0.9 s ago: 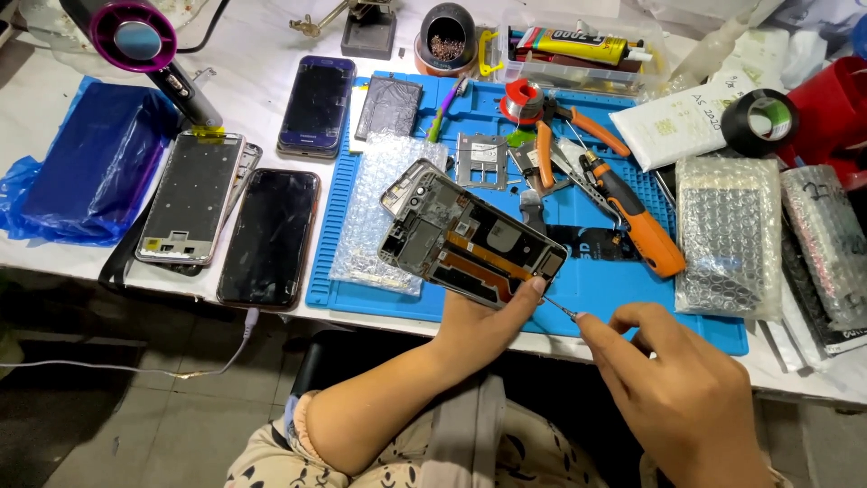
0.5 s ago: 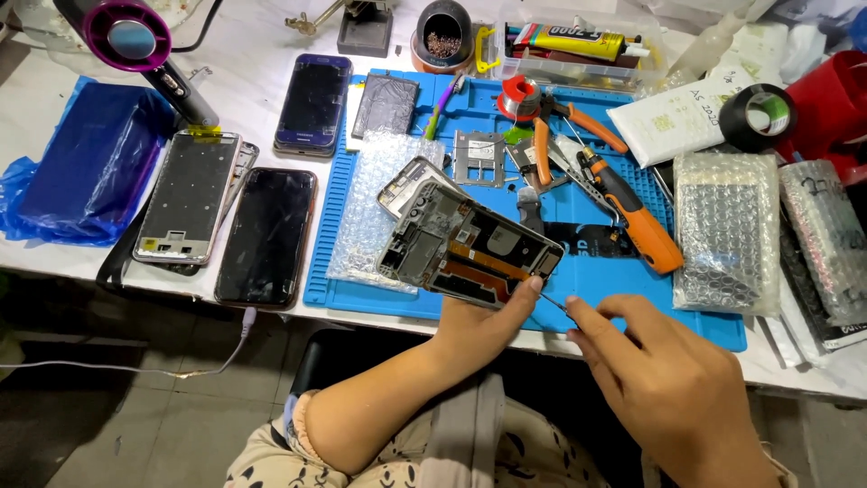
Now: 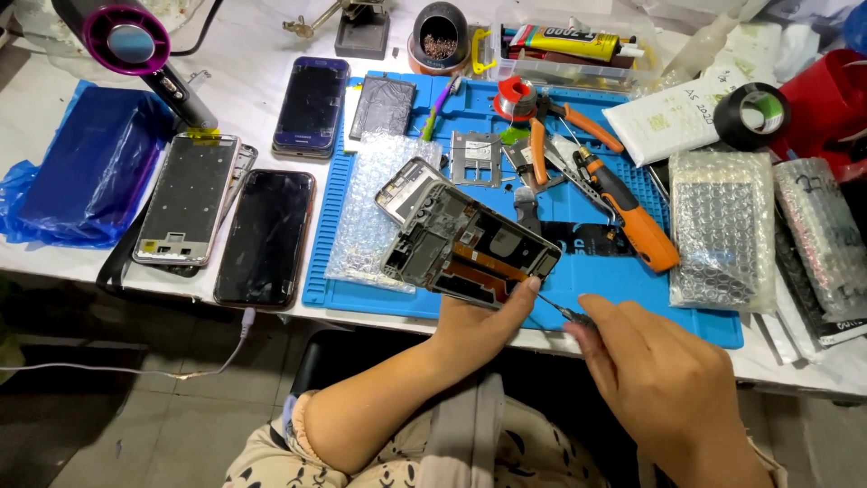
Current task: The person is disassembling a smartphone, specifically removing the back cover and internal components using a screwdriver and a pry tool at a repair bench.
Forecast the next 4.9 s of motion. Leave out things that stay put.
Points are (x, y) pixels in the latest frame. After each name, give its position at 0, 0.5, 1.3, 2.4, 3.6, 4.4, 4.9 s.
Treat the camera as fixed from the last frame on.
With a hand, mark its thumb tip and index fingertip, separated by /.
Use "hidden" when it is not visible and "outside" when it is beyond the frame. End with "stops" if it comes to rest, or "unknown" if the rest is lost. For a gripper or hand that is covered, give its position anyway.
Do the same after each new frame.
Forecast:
opened smartphone with orange flex cables: (470, 247) (470, 247) (467, 241) (276, 174) (497, 245) (488, 239) (490, 221)
gold phone back cover: (409, 191) (409, 191) (409, 191) (409, 191) (564, 316) (519, 253) (511, 236)
small black precision screwdriver: (580, 320) (574, 319) (572, 321) (586, 242) hidden (592, 241) (592, 241)
left hand: (533, 282)/(528, 282) (532, 281)/(528, 281) (529, 278)/(526, 278) (379, 208)/(343, 175) (457, 217)/(527, 221) (473, 232)/(511, 214) (489, 223)/(532, 211)
right hand: (577, 324)/(587, 316) (572, 326)/(581, 315) (568, 330)/(577, 320) (567, 250)/(574, 227) (599, 213)/(588, 214) (502, 134)/(513, 183) (492, 128)/(507, 163)

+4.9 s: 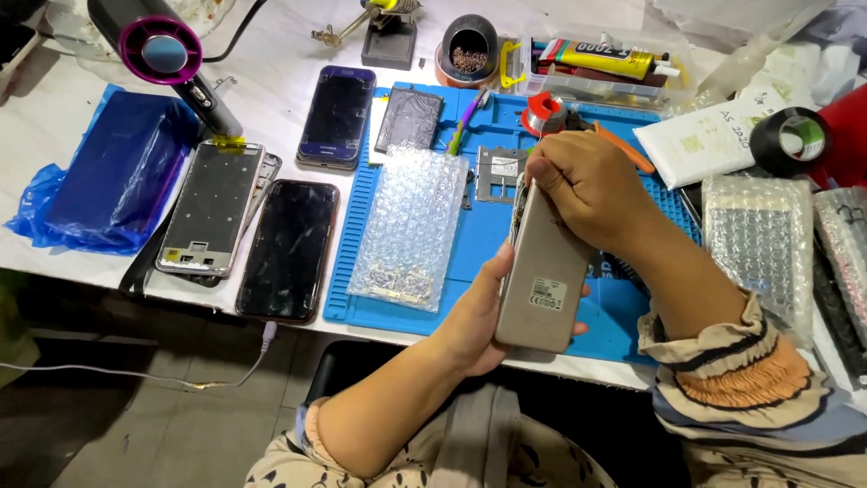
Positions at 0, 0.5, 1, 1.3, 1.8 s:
opened smartphone with orange flex cables: (520, 244) (553, 248) (562, 253) (587, 252) (585, 266)
gold phone back cover: (546, 264) (561, 248) (570, 251) (591, 258) (593, 270)
left hand: (521, 247)/(563, 234) (552, 286)/(554, 238) (542, 275)/(557, 241) (541, 292)/(560, 263) (538, 293)/(562, 250)
right hand: (528, 151)/(540, 186) (572, 153)/(582, 143) (594, 189)/(565, 216) (620, 218)/(591, 215) (608, 265)/(591, 251)

